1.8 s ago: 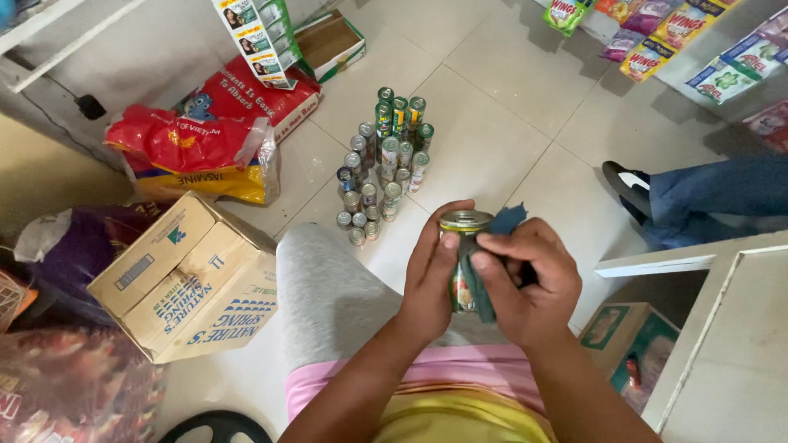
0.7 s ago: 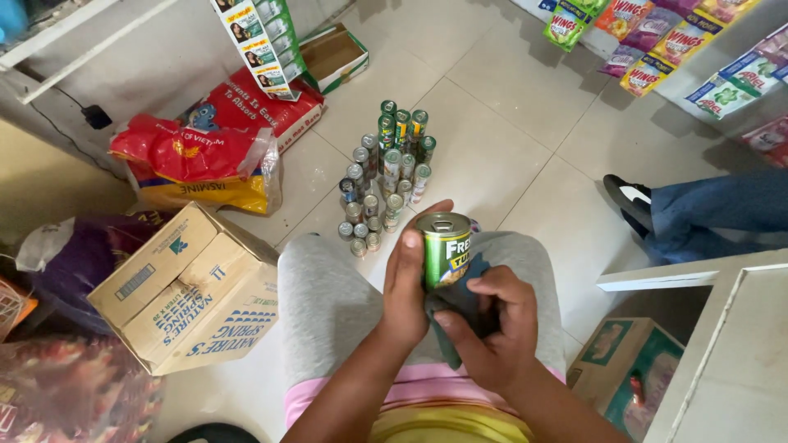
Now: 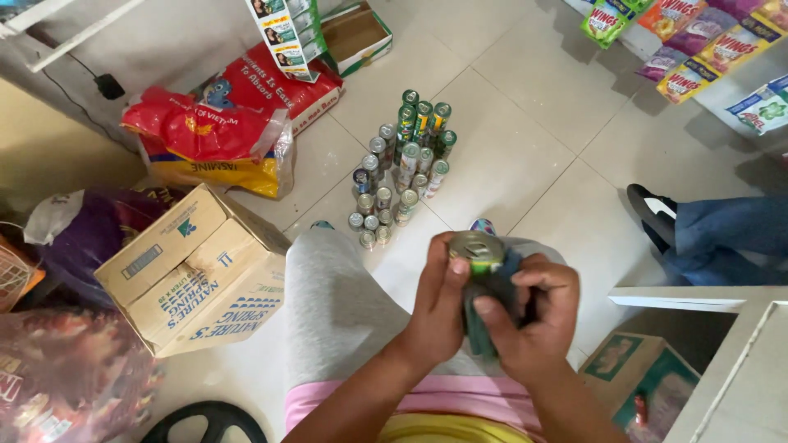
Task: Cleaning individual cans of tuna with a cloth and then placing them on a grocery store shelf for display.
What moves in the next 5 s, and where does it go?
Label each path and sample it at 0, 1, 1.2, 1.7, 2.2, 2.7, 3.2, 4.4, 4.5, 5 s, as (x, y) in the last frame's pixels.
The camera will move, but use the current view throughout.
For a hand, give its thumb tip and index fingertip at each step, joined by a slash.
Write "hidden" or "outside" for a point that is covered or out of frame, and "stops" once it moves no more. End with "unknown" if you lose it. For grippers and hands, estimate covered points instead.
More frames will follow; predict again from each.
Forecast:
green Fresca tuna can: (475, 281) (468, 199) (451, 202) (459, 175) (478, 232) (468, 226) (451, 220) (478, 240) stops
dark grey-green cloth: (492, 295) (490, 201) (473, 210) (485, 169) (497, 192) (482, 194) (472, 208) (505, 199) (502, 194) (497, 203)
left hand: (459, 259)/(478, 243) (451, 167)/(473, 159) (434, 170)/(453, 162) (454, 143)/(457, 134) (453, 194)/(476, 184) (443, 180)/(477, 179) (428, 180)/(457, 178) (453, 190)/(485, 206) (451, 192)/(475, 210) (453, 189)/(493, 205)
right hand: (474, 301)/(515, 281) (477, 203)/(526, 171) (462, 219)/(501, 190) (482, 175)/(523, 159) (479, 185)/(520, 164) (477, 189)/(494, 175) (456, 205)/(466, 187) (485, 203)/(507, 177) (498, 193)/(526, 166) (482, 203)/(501, 182)

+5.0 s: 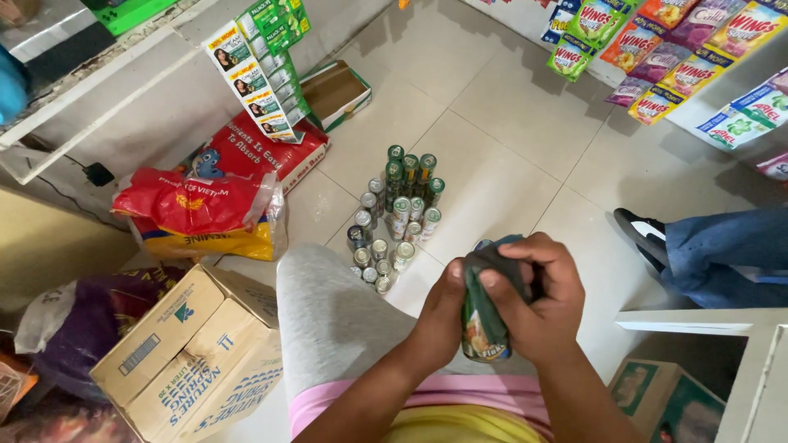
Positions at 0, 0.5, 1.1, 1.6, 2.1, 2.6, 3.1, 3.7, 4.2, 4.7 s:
green Fresca tuna can: (481, 313) (466, 300) (449, 293) (449, 296) (474, 318) (495, 321) (461, 301) (443, 294) (465, 317) (478, 315)
dark grey-green cloth: (497, 281) (481, 308) (467, 321) (462, 328) (500, 299) (511, 283) (478, 315) (461, 321) (491, 304) (501, 297)
left hand: (452, 265)/(494, 274) (435, 257)/(468, 263) (409, 246)/(464, 256) (412, 250)/(451, 261) (450, 265)/(476, 277) (469, 268)/(507, 272) (424, 254)/(477, 262) (400, 247)/(442, 257) (438, 271)/(457, 273) (451, 267)/(481, 275)
right hand: (483, 281)/(499, 261) (464, 313)/(476, 292) (451, 328)/(464, 306) (447, 334)/(461, 316) (502, 297)/(533, 277) (501, 288)/(523, 270) (462, 325)/(471, 298) (442, 341)/(454, 297) (480, 319)/(509, 281) (481, 308)/(490, 279)

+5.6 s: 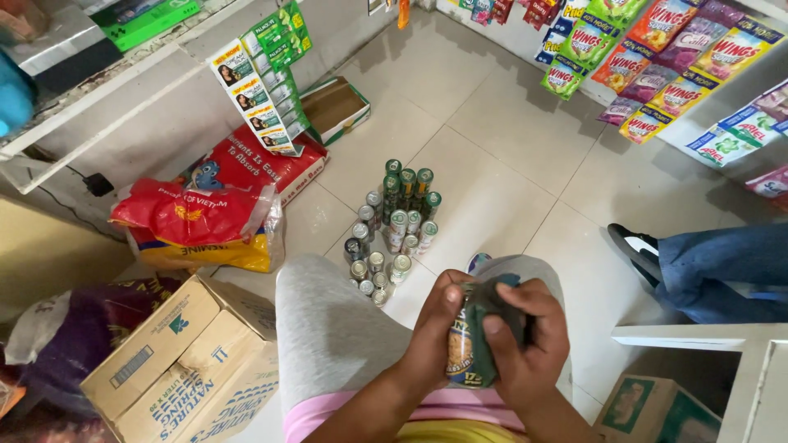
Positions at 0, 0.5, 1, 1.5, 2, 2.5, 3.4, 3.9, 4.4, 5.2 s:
green Fresca tuna can: (468, 337) (464, 315) (471, 325) (463, 315) (456, 309) (472, 327) (463, 314) (497, 339) (474, 328) (484, 324)
dark grey-green cloth: (496, 315) (484, 328) (501, 299) (482, 326) (473, 343) (491, 310) (480, 333) (518, 306) (476, 357) (507, 314)
left hand: (449, 284)/(473, 293) (435, 268)/(477, 268) (469, 286)/(480, 264) (433, 269)/(481, 266) (416, 262)/(463, 257) (446, 279)/(481, 278) (427, 275)/(465, 266) (480, 298)/(497, 287) (436, 277)/(497, 288) (465, 285)/(487, 278)
right hand: (491, 316)/(506, 293) (469, 329)/(477, 306) (495, 296)/(518, 267) (463, 335)/(476, 305) (463, 352)/(478, 322) (485, 314)/(503, 291) (467, 334)/(485, 307) (500, 316)/(521, 289) (455, 361)/(476, 333) (486, 319)/(504, 293)

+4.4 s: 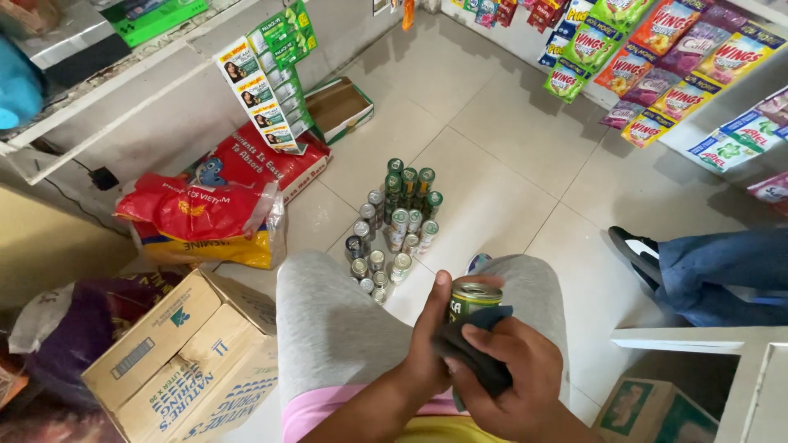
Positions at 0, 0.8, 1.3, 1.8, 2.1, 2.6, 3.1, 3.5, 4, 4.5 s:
green Fresca tuna can: (473, 325) (483, 322) (449, 305) (467, 312) (478, 332) (459, 312) (471, 327) (469, 330) (457, 316) (452, 308)
dark grey-green cloth: (474, 353) (505, 311) (457, 340) (486, 321) (501, 305) (461, 349) (496, 316) (490, 314) (478, 346) (474, 345)
left hand: (435, 274)/(496, 286) (464, 283)/(487, 276) (410, 268)/(452, 273) (436, 271)/(471, 277) (455, 285)/(472, 296) (417, 269)/(462, 263) (458, 285)/(483, 276) (440, 282)/(477, 276) (410, 269)/(473, 269) (408, 264)/(462, 270)
right hand: (454, 357)/(475, 329) (485, 316)/(503, 290) (442, 347)/(457, 318) (471, 326)/(483, 298) (491, 303)/(505, 280) (441, 359)/(455, 333) (483, 316)/(494, 293) (487, 312)/(501, 290) (465, 356)/(476, 326) (455, 353)/(467, 321)

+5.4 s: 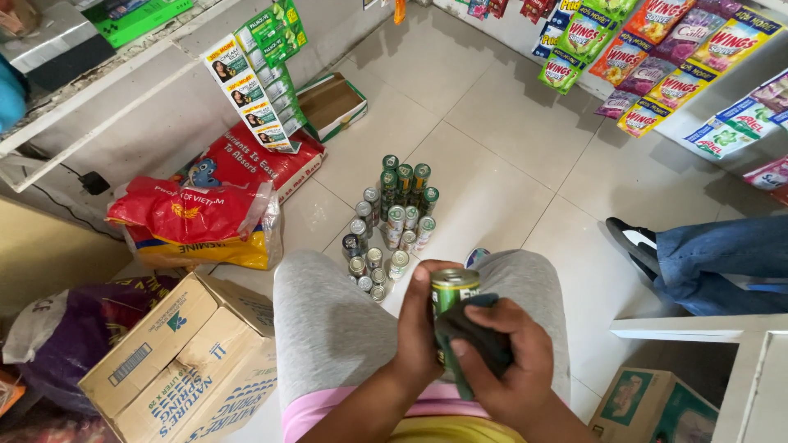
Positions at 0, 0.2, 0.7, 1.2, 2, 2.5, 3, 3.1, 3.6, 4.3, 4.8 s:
green Fresca tuna can: (454, 316) (448, 310) (452, 308) (478, 334) (463, 320) (440, 303) (448, 305) (448, 306) (445, 298) (441, 307) (457, 313)
dark grey-green cloth: (475, 337) (465, 348) (472, 341) (499, 315) (486, 295) (461, 308) (471, 311) (472, 313) (464, 320) (458, 327) (476, 321)
left hand: (415, 270)/(455, 273) (402, 263)/(453, 265) (409, 265)/(461, 269) (458, 286)/(489, 291) (437, 273)/(463, 277) (404, 264)/(431, 259) (412, 264)/(445, 255) (411, 263)/(447, 253) (406, 260)/(435, 244) (410, 267)/(433, 257) (425, 272)/(467, 259)
right hand: (465, 337)/(484, 310) (446, 353)/(459, 323) (455, 348)/(467, 318) (485, 314)/(506, 291) (478, 300)/(485, 247) (459, 329)/(467, 258) (464, 322)/(473, 262) (466, 326)/(479, 267) (458, 333)/(473, 288) (453, 333)/(461, 290) (462, 327)/(472, 288)

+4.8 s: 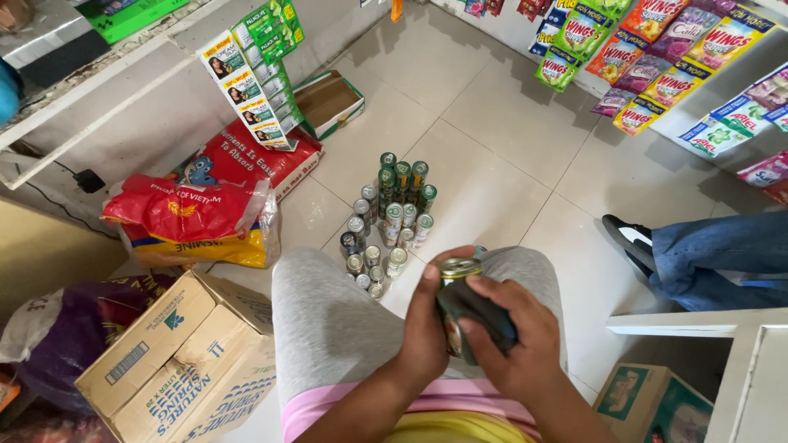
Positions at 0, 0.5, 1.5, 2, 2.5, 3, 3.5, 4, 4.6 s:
green Fresca tuna can: (458, 308) (452, 304) (468, 322) (445, 292) (471, 325) (444, 302) (476, 326) (455, 306) (472, 315)
dark grey-green cloth: (478, 316) (467, 316) (492, 296) (470, 332) (492, 292) (477, 322) (504, 298) (475, 326) (502, 305)
left hand: (427, 267)/(468, 254) (422, 265)/(460, 246) (446, 281)/(468, 274) (401, 255)/(455, 250) (442, 275)/(464, 286) (409, 259)/(437, 260) (461, 284)/(478, 268) (430, 260)/(457, 251) (445, 268)/(482, 262)
right hand: (464, 322)/(474, 283) (466, 321)/(476, 281) (485, 302)/(500, 268) (457, 345)/(462, 300) (496, 306)/(510, 264) (477, 329)/(489, 291) (501, 298)/(515, 265) (464, 331)/(477, 294) (484, 315)/(508, 266)

